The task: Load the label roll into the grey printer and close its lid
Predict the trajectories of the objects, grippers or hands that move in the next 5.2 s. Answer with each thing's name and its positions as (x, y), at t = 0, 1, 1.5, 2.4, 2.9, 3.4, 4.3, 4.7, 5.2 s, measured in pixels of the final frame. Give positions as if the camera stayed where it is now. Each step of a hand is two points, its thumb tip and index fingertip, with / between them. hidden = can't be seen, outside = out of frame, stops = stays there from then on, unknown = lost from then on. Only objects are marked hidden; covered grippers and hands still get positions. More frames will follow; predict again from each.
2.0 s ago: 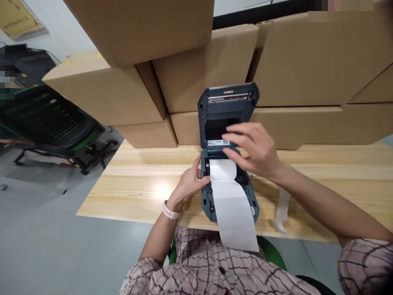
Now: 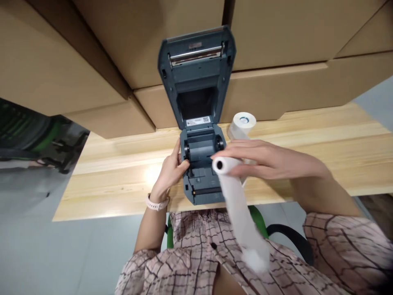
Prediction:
grey label printer with hinged lid: (201, 135) (201, 133) (201, 133) (202, 134) (202, 135) (210, 167) (210, 164) (209, 168) (209, 169)
small narrow white paper roll: (226, 166) (203, 163) (205, 162) stops
left hand: (185, 163)/(181, 137) (190, 159)/(182, 138) (194, 158)/(182, 138) (194, 158)/(182, 138) (224, 203)/(224, 179) (179, 195)/(168, 174) (219, 216)/(214, 212) (211, 209)/(219, 210) (167, 180)/(165, 169)
right hand: (234, 171)/(214, 161) (206, 188)/(199, 180) (211, 188)/(201, 181) (217, 210)/(210, 208) (252, 1)/(219, 18) (232, 187)/(222, 162) (230, 187)/(232, 148) (222, 193)/(212, 177) (232, 211)/(221, 169)

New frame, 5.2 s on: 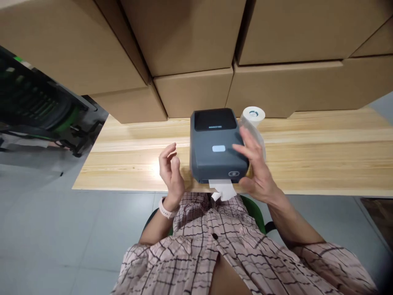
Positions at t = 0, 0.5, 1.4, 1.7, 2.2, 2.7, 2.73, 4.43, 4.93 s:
grey label printer with hinged lid: (217, 144) (211, 123) (217, 122) (215, 121) (214, 124) (212, 121) stops
wide white label roll: (252, 120) (252, 120) (252, 120) (252, 120) (252, 120) (252, 120) (252, 120) (213, 137) (212, 136)
small narrow white paper roll: (213, 147) (213, 147) (223, 128) (221, 127) (219, 115) (322, 151) (310, 148) hidden (268, 142)
left hand: (177, 156)/(176, 146) (201, 136)/(192, 123) (200, 142)/(186, 118) (200, 142)/(185, 118) (200, 142)/(186, 119) (200, 141)/(187, 119) (200, 141)/(187, 120) (196, 145)/(186, 117) (197, 144)/(188, 118)
right hand: (234, 180)/(228, 145) (237, 46)/outside (218, 137)/(207, 133) (217, 134)/(204, 129) (216, 121)/(201, 114) (326, 146)/(319, 132) (313, 149)/(309, 133) (202, 151)/(202, 137) (210, 165)/(201, 151)

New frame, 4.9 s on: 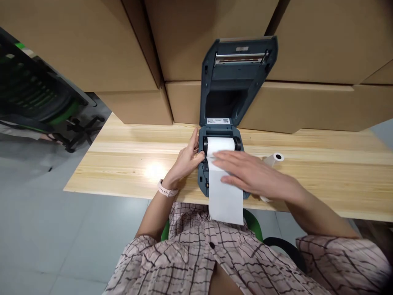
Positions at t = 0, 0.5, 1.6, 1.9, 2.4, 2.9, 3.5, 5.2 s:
grey label printer with hinged lid: (220, 131) (221, 133) (226, 133) (238, 158) (227, 157) (227, 157) (230, 158) (238, 148)
left hand: (205, 154)/(198, 126) (205, 153)/(199, 127) (225, 219)/(236, 212) (200, 190)/(189, 166) (208, 176)/(193, 151) (205, 203)/(202, 214) (213, 201)/(206, 216) (193, 158)/(201, 135)
right hand: (219, 178)/(210, 162) (219, 200)/(210, 175) (316, 28)/(259, 40) (254, 178)/(244, 156) (242, 185)/(251, 151) (246, 186)/(251, 152) (239, 185)/(236, 167) (278, 176)/(277, 127)

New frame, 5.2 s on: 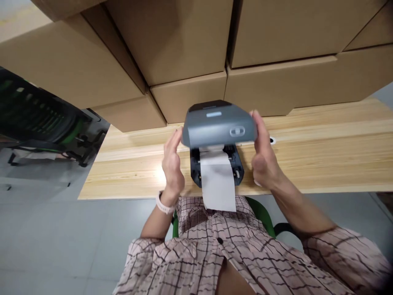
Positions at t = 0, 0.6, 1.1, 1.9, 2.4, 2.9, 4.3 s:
grey label printer with hinged lid: (216, 138) (210, 126) stops
wide white label roll: (212, 149) (212, 149) (209, 142) (247, 117) (243, 122) stops
small narrow white paper roll: (272, 141) (272, 141) (272, 141) (265, 143) (263, 143) hidden (209, 151)
left hand: (177, 153)/(183, 132) (198, 149)/(190, 130) (194, 151)/(190, 130) (194, 150)/(187, 128) (193, 151)/(189, 127) (194, 150)/(189, 127) (202, 146)/(190, 128)
right hand: (253, 158)/(251, 112) (215, 72)/(235, 16) (204, 152)/(188, 129) (245, 125)/(243, 95) (266, 149)/(254, 137) unknown

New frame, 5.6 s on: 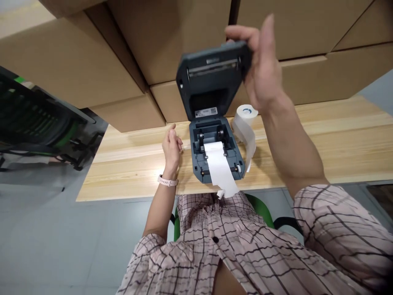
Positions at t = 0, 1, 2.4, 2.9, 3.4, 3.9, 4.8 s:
grey label printer with hinged lid: (211, 123) (216, 145) (214, 126) (209, 121) stops
small narrow white paper roll: (213, 148) (213, 148) (213, 148) (212, 145) (230, 149) (265, 135) hidden
left hand: (172, 127)/(175, 123) (206, 192)/(213, 197) (192, 132)/(187, 125) (203, 141)/(192, 124) (200, 143)/(187, 120) stops
right hand: (269, 27)/(221, 35) (233, 157)/(217, 150) (236, 104)/(234, 40) (204, 132)/(210, 135) (234, 153)/(215, 144) (265, 139)/(258, 128) unknown

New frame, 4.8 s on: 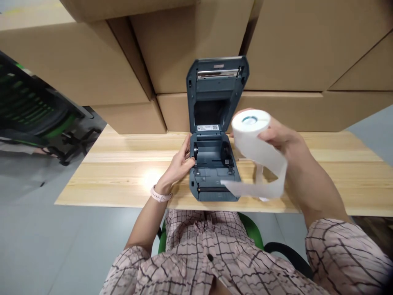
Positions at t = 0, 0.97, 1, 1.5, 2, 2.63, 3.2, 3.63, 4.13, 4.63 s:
grey label printer with hinged lid: (211, 138) (209, 138) (210, 138) (210, 138) (210, 137) (213, 150) (215, 162) (214, 164) (213, 166) (213, 175)
left hand: (197, 158)/(191, 132) (196, 160)/(191, 133) (196, 160)/(191, 134) (196, 158)/(192, 134) (199, 159)/(190, 135) (214, 211)/(223, 198) (203, 178)/(184, 155) (205, 181)/(188, 156) (222, 221)/(215, 214) (221, 221)/(211, 217)

